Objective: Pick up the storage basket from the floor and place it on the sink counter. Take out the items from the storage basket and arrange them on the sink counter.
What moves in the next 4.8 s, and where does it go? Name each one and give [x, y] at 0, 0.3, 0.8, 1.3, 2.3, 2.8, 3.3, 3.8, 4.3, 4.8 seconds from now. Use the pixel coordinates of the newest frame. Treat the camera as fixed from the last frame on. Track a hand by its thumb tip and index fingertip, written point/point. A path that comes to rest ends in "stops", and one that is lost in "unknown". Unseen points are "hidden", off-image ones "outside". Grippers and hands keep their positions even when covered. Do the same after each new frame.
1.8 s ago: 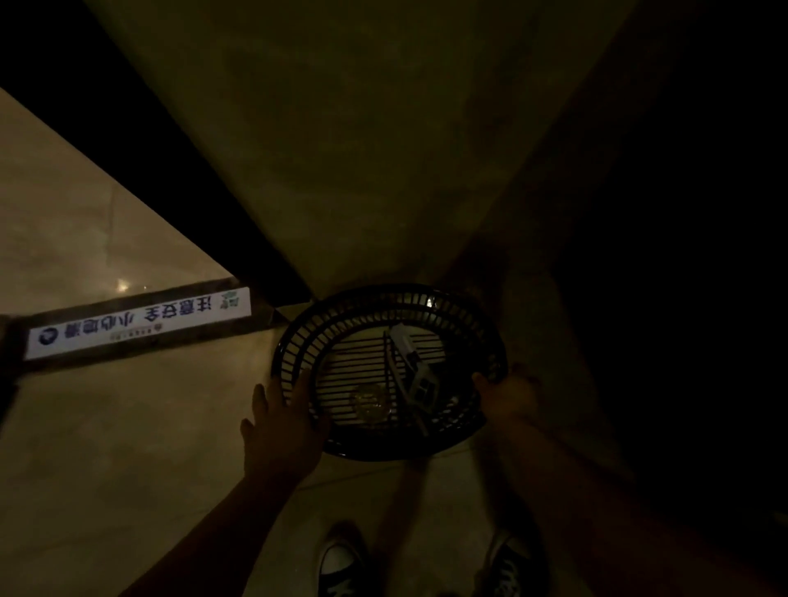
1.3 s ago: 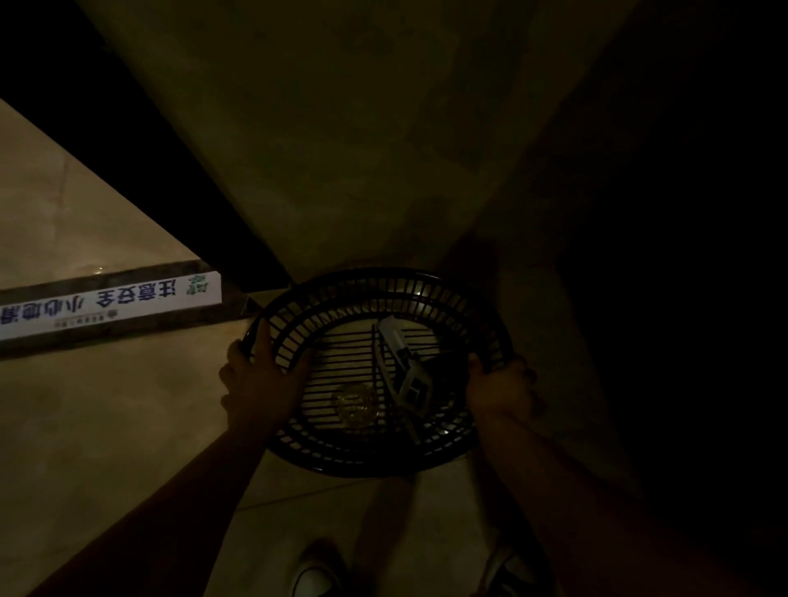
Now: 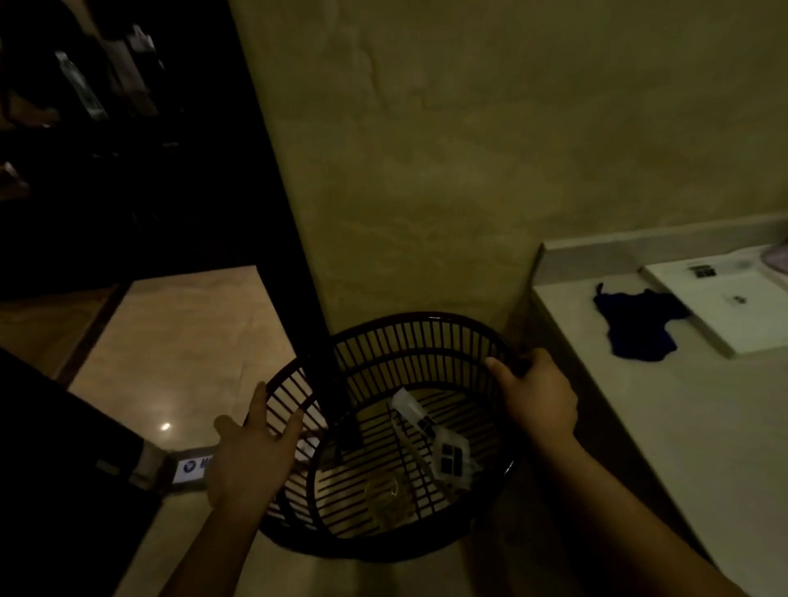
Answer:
dark red slatted plastic basket: [388, 437] [424, 401] [621, 306] [703, 282] [652, 273] [655, 263] [658, 262] [662, 259] [673, 247] [689, 243]
yellow glass cup: [389, 497] [389, 497] [389, 497] [389, 497] [389, 497] [509, 393] [607, 307] outside outside outside
left hand: [303, 408]/[260, 381] [303, 339]/[254, 304] [471, 210]/[414, 182] [557, 197]/[504, 176] [650, 198]/[635, 150] [658, 194]/[653, 146] [653, 193]/[652, 146] [657, 199]/[654, 147] [676, 212]/[653, 150] [671, 219]/[653, 158]
right hand: [488, 355]/[518, 369] [553, 293]/[585, 313] [786, 200]/outside outside [744, 276]/[713, 248] unknown

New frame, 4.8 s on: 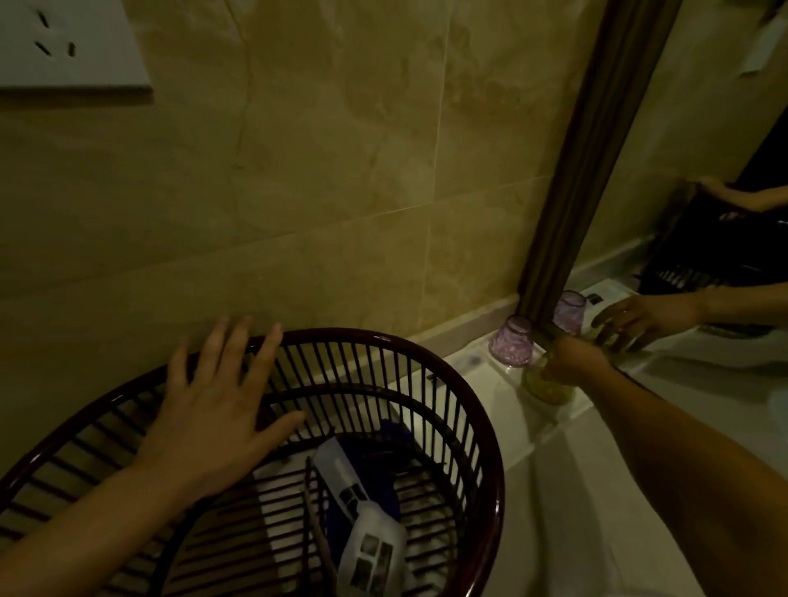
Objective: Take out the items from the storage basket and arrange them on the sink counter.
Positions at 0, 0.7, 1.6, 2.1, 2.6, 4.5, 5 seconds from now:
dark red slatted plastic basket: [265, 495] [260, 531] [271, 532] [254, 538] [242, 522] [260, 533] [241, 534]
small square white sachet: [372, 560] [372, 560] [370, 552] [350, 373] hidden hidden hidden
small round soap with black label: hidden hidden hidden [364, 567] [364, 567] [343, 539] [361, 372]
left hand: [301, 408]/[274, 325] [296, 406]/[267, 321] [293, 401]/[272, 321] [283, 398]/[268, 323] [289, 401]/[272, 325] [278, 396]/[266, 322] [276, 397]/[262, 323]
right hand: [548, 371]/[551, 347] [468, 303]/[477, 279] [346, 537]/[348, 529] [344, 363]/[345, 352] [497, 407]/[495, 405] [348, 531]/[350, 532] [384, 394]/[358, 342]

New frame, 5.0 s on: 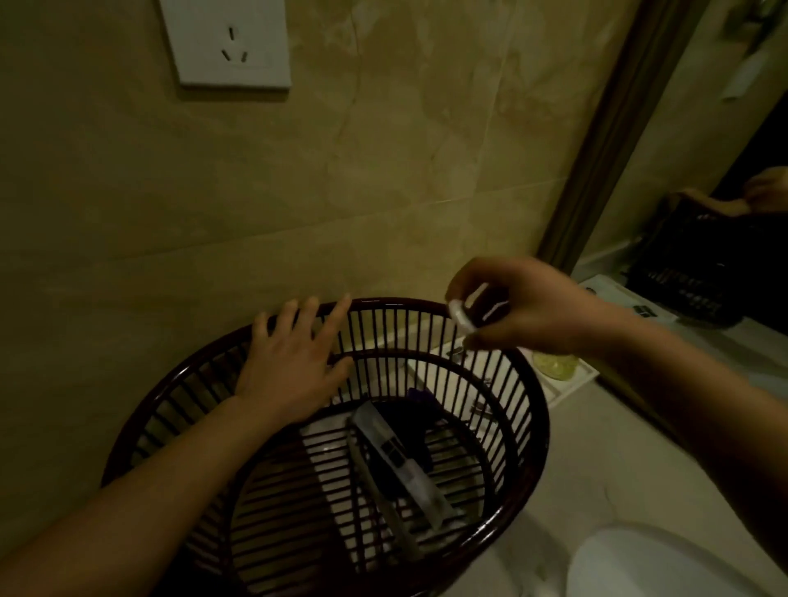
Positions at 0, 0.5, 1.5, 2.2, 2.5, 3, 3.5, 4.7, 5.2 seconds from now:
dark red slatted plastic basket: [330, 459] [330, 450] [343, 462] [351, 460] [349, 461] [327, 461] [334, 437] [333, 454] [339, 458]
small round soap with black label: [462, 318] [540, 373] hidden hidden hidden [540, 393] stops
long white comb packet: [382, 499] [382, 499] [382, 499] [401, 479] [418, 415] [542, 256] [515, 330] hidden hidden
left hand: [351, 352]/[342, 290] [354, 354]/[342, 293] [354, 351]/[344, 290] [346, 347]/[341, 290] [341, 334]/[343, 290] [342, 340]/[343, 294] [346, 342]/[342, 292] [342, 342]/[342, 292] [332, 343]/[337, 289]
right hand: [467, 340]/[448, 299] [531, 390]/[537, 375] [375, 376]/[395, 377] [378, 463]/[375, 443] [423, 407]/[420, 397] [552, 252]/[550, 245] [516, 344]/[517, 334] [434, 267]/[434, 273] unknown

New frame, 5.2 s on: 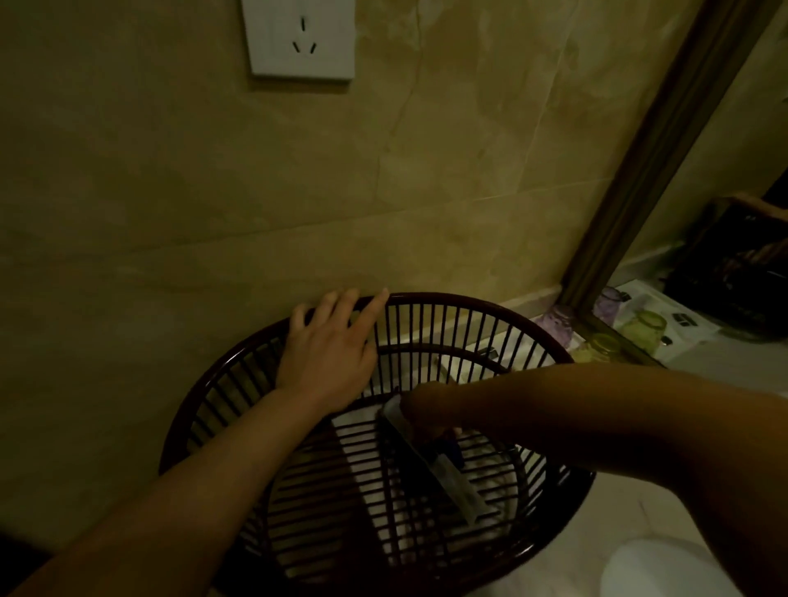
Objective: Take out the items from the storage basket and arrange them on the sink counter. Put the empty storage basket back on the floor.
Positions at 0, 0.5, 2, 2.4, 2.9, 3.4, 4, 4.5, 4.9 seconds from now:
dark red slatted plastic basket: [377, 449] [382, 448] [376, 432] [373, 438] [380, 447] [369, 481] outside outside outside
long white toothbrush packet: [429, 454] [429, 457] [552, 352] hidden hidden hidden hidden [523, 380] [523, 380]
left hand: [372, 335]/[379, 283] [375, 337]/[382, 283] [364, 356]/[381, 286] [361, 358]/[380, 288] [369, 352]/[382, 284] [319, 362]/[323, 300] [49, 520]/[47, 432] [71, 593]/[80, 518] outside/[145, 554]

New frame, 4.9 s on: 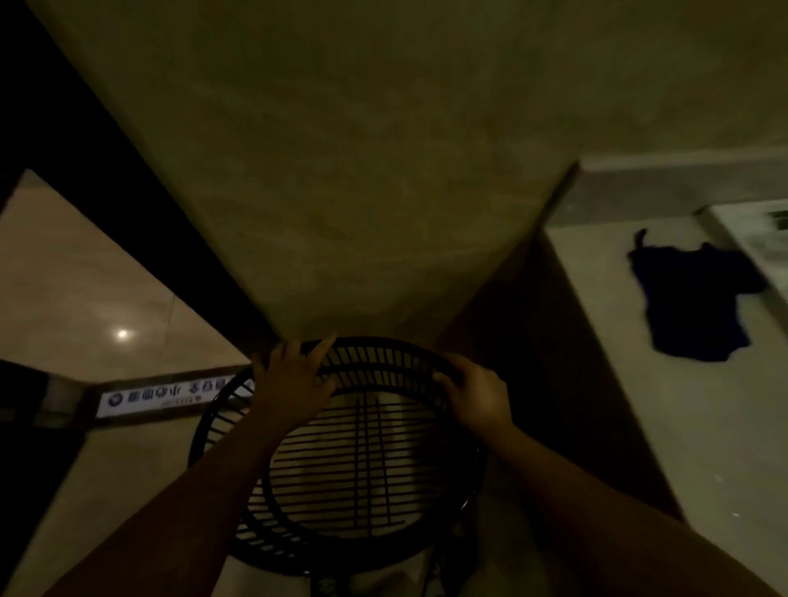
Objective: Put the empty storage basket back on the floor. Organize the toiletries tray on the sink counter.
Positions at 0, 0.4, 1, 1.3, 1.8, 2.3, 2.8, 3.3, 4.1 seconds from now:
dark red slatted plastic basket: [339, 455] [352, 458] [366, 448] [370, 449] [383, 441] [383, 441] [383, 441] [383, 441] hidden
left hand: [334, 372]/[331, 328] [345, 404]/[344, 370] [359, 412]/[356, 382] [366, 414]/[359, 384] [368, 413]/[361, 383] [374, 401]/[367, 357] [438, 374]/[432, 305] [703, 324]/[732, 243] outside/[784, 241]
right hand: [435, 371]/[437, 354] [417, 400]/[421, 389] [413, 405]/[414, 398] [421, 410]/[422, 398] [402, 404]/[412, 390] [407, 398]/[420, 380] [461, 367]/[477, 328] [778, 319]/[785, 292] outside

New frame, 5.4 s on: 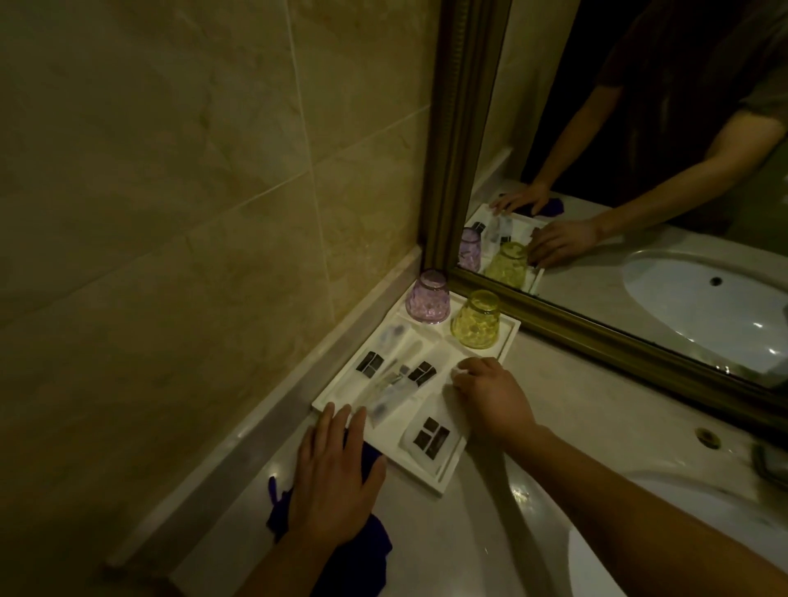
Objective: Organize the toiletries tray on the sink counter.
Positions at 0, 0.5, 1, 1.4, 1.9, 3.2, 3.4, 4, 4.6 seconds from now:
long white comb packet: [395, 375] [395, 375] [395, 375] [395, 375] hidden hidden hidden [419, 393] [415, 391]
long white toothbrush packet: [419, 374] [414, 393] [407, 377] [402, 355] [386, 369] [392, 374] stops
left hand: [381, 454]/[359, 406] [380, 452]/[357, 405] [378, 451]/[355, 407] [381, 454]/[366, 414] [381, 456]/[366, 417] [383, 458]/[375, 410] [384, 455]/[375, 412] [382, 454]/[376, 416] [381, 451]/[367, 404]
right hand: [457, 392]/[451, 377] [418, 404]/[407, 394] [410, 384]/[405, 377] [418, 331]/[425, 335] [395, 382]/[399, 382] [385, 392]/[380, 363] [393, 379]/[386, 356] [427, 383]/[408, 375] [425, 376]/[413, 370]

